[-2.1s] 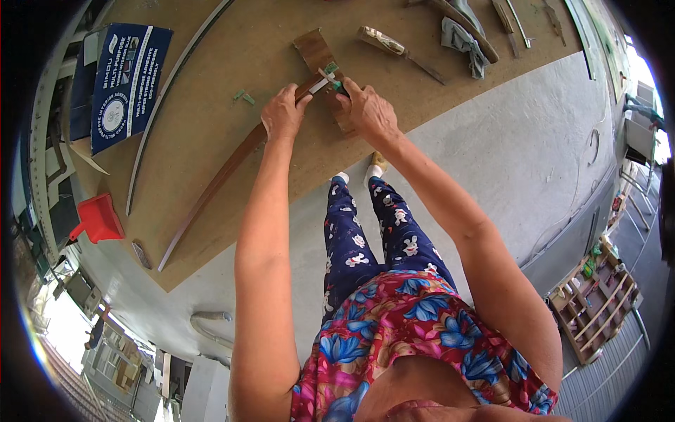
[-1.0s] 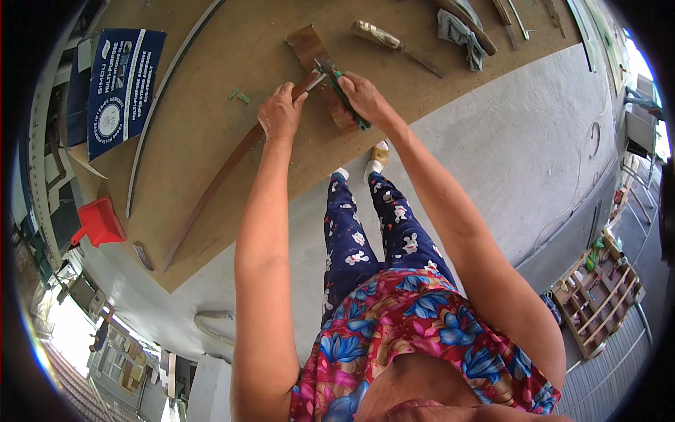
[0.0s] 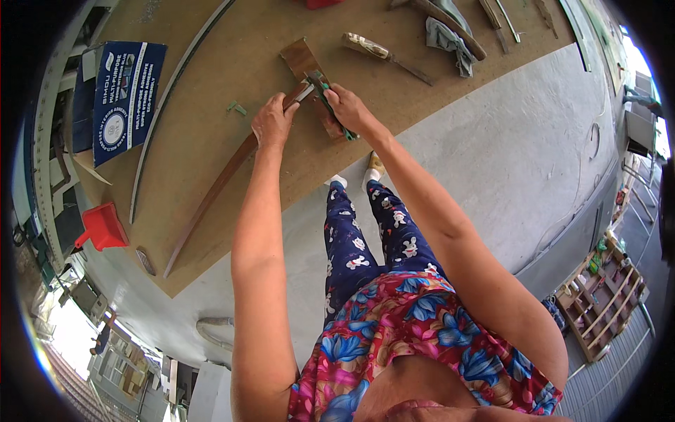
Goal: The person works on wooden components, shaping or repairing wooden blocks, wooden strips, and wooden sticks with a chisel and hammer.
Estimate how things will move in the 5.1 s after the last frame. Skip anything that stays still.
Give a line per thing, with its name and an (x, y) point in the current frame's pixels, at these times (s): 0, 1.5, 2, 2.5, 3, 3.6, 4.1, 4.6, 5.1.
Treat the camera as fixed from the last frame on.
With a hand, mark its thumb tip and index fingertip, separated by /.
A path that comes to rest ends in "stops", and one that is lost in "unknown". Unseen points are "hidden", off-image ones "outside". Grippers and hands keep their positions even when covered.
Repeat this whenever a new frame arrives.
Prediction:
green and black utility knife: (332, 108) (328, 101) (335, 98) (328, 98) (321, 91) (319, 91) (317, 97) (345, 73) (316, 99)
right hand: (325, 91)/(326, 98) (325, 105)/(331, 96) (334, 103)/(339, 94) (327, 109)/(334, 82) (318, 91)/(330, 73) (322, 90)/(336, 73) (319, 100)/(332, 76) (342, 71)/(356, 55) (318, 101)/(332, 78)

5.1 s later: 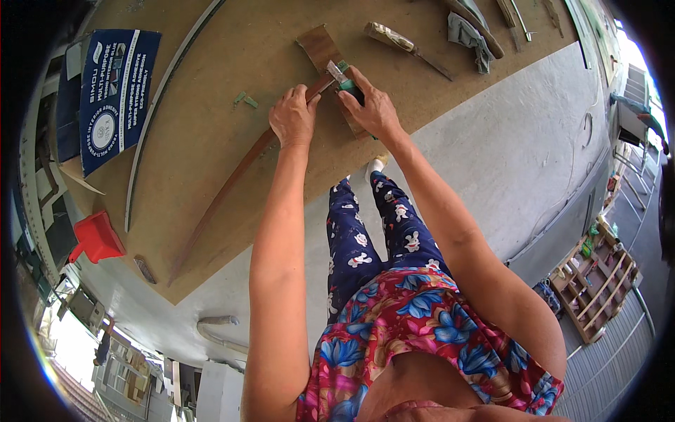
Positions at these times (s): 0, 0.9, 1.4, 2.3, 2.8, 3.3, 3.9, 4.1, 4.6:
green and black utility knife: (353, 93) (354, 84) (354, 86) (391, 78) (384, 76) stops
wooden-handled chisel: (408, 47) (408, 47) (408, 47) (408, 47) (410, 34) (409, 40) (386, 25) stops
long brown wooden strip: (243, 166) (245, 163) (244, 160) (246, 152) (248, 156) (246, 160) (243, 163) stops
left hand: (316, 97)/(303, 91) (318, 97)/(304, 88) (316, 93)/(300, 83) (316, 86)/(302, 79) (319, 87)/(303, 78) (315, 90)/(300, 83) (311, 93)/(296, 90) (311, 94)/(296, 91) (308, 92)/(291, 87)
right hand: (342, 94)/(355, 70) (341, 84)/(353, 64) (342, 84)/(355, 63) (381, 87)/(397, 71) (396, 37)/(399, 17) (467, 12)/(457, 18) outside/(411, 8) outside/(412, 4) outside/(394, 1)

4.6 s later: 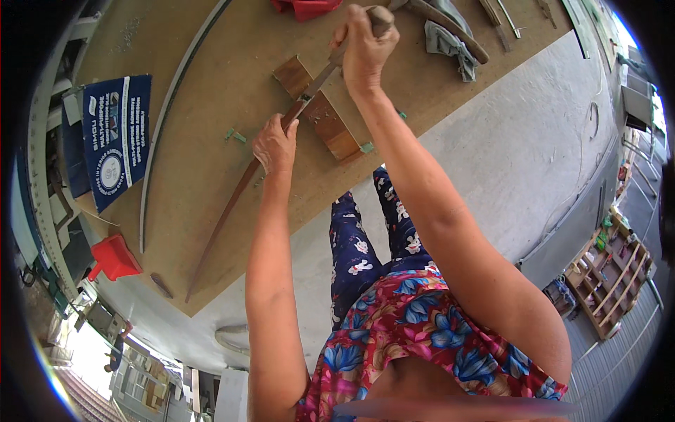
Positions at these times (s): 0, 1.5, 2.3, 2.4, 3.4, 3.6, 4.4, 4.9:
wooden-handled chisel: (337, 58) (297, 65) (327, 65) (328, 63) (317, 63) (317, 65) stops
wooden-handled hammer: hidden (447, 30) (481, 85) (478, 86) (423, 65) (417, 57) (411, 47) (406, 53)
long brown wooden strip: (239, 188) (263, 151) stops
left hand: (293, 120)/(277, 117) (314, 71)/(303, 64) (338, 76)/(323, 59) (340, 76)/(325, 57) (334, 77)/(317, 53) (334, 75)/(320, 53) (330, 76)/(315, 60) (327, 83)/(316, 64)
right hand: (347, 9)/(352, 28) (448, 45)/(451, 43) (471, 107)/(467, 91) (469, 110)/(466, 91) (425, 94)/(421, 68) (419, 85)/(415, 60) (411, 75)/(408, 50) (408, 84)/(403, 56)

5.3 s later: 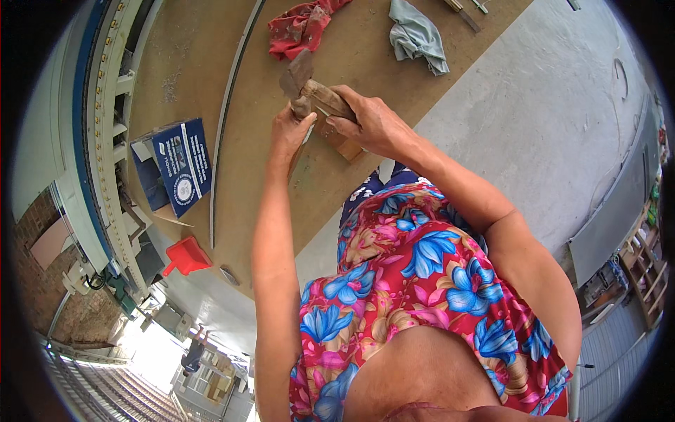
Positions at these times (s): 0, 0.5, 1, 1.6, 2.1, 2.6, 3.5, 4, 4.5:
wooden-handled chisel: (301, 110) (298, 112) (294, 116) (290, 121) (292, 121) (291, 123) (290, 129) (288, 133) (286, 139)
wooden-handled hammer: (330, 101) (328, 102) (320, 105) (314, 110) (312, 121) (307, 129) (303, 142) (301, 144) (306, 148)
left hand: (313, 116)/(304, 101) (311, 118)/(302, 105) (309, 121)/(300, 110) (306, 125)/(296, 118) (308, 127)/(298, 119) (307, 128)/(297, 118) (305, 134)/(298, 125) (304, 136)/(298, 128) (302, 142)/(296, 131)
right hand: (331, 119)/(332, 99) (328, 120)/(329, 101) (323, 126)/(324, 105) (317, 130)/(319, 110) (313, 140)/(318, 121) (307, 150)/(313, 131) (305, 162)/(306, 143) stops

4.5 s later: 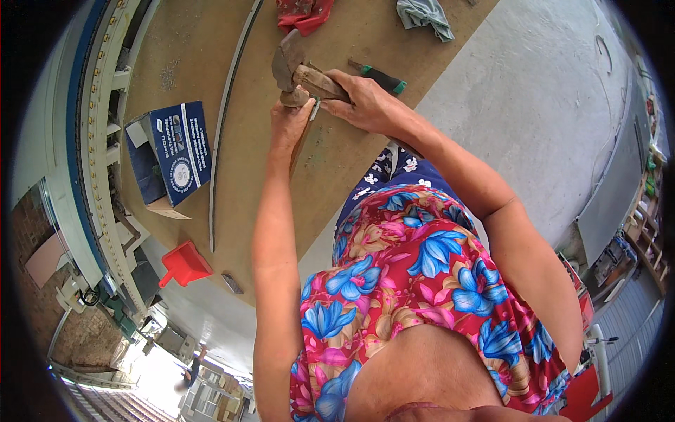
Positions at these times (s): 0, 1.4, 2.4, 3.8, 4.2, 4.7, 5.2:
wooden-handled chisel: (294, 99) (300, 91) (302, 93) (307, 82) (282, 116) (289, 112) (295, 100)
wooden-handled hammer: (324, 85) (352, 76) (330, 77) (343, 65) (358, 70) (360, 82) (363, 79)
left hand: (312, 100)/(304, 91) (316, 94)/(307, 90) (319, 94)/(309, 86) (319, 90)/(310, 83) (295, 115)/(291, 108) (302, 111)/(298, 104) (309, 103)/(306, 96)
right hand: (326, 103)/(326, 86) (350, 94)/(352, 74) (336, 94)/(331, 72) (342, 82)/(342, 65) (356, 88)/(357, 66) (358, 101)/(359, 77) (361, 100)/(362, 77)

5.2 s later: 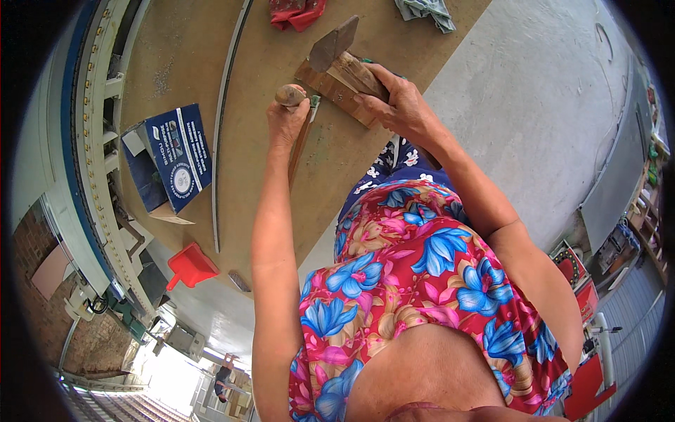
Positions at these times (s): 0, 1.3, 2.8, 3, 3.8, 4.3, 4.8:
wooden-handled chisel: (291, 98) (296, 100) (296, 92) (300, 89) (309, 79) (281, 101) (292, 118)
wooden-handled hammer: (359, 77) (326, 93) (319, 82) (323, 78) (333, 70) (363, 78) (334, 109)
left hand: (306, 100)/(302, 93) (311, 98)/(304, 91) (313, 94)/(303, 86) (317, 92)/(306, 84) (323, 82)/(311, 73) (296, 104)/(289, 97) (303, 117)/(297, 108)
right hand: (357, 99)/(357, 75) (331, 114)/(324, 85) (326, 101)/(319, 73) (329, 98)/(322, 71) (339, 87)/(338, 62) (361, 101)/(359, 71) (343, 132)/(328, 97)

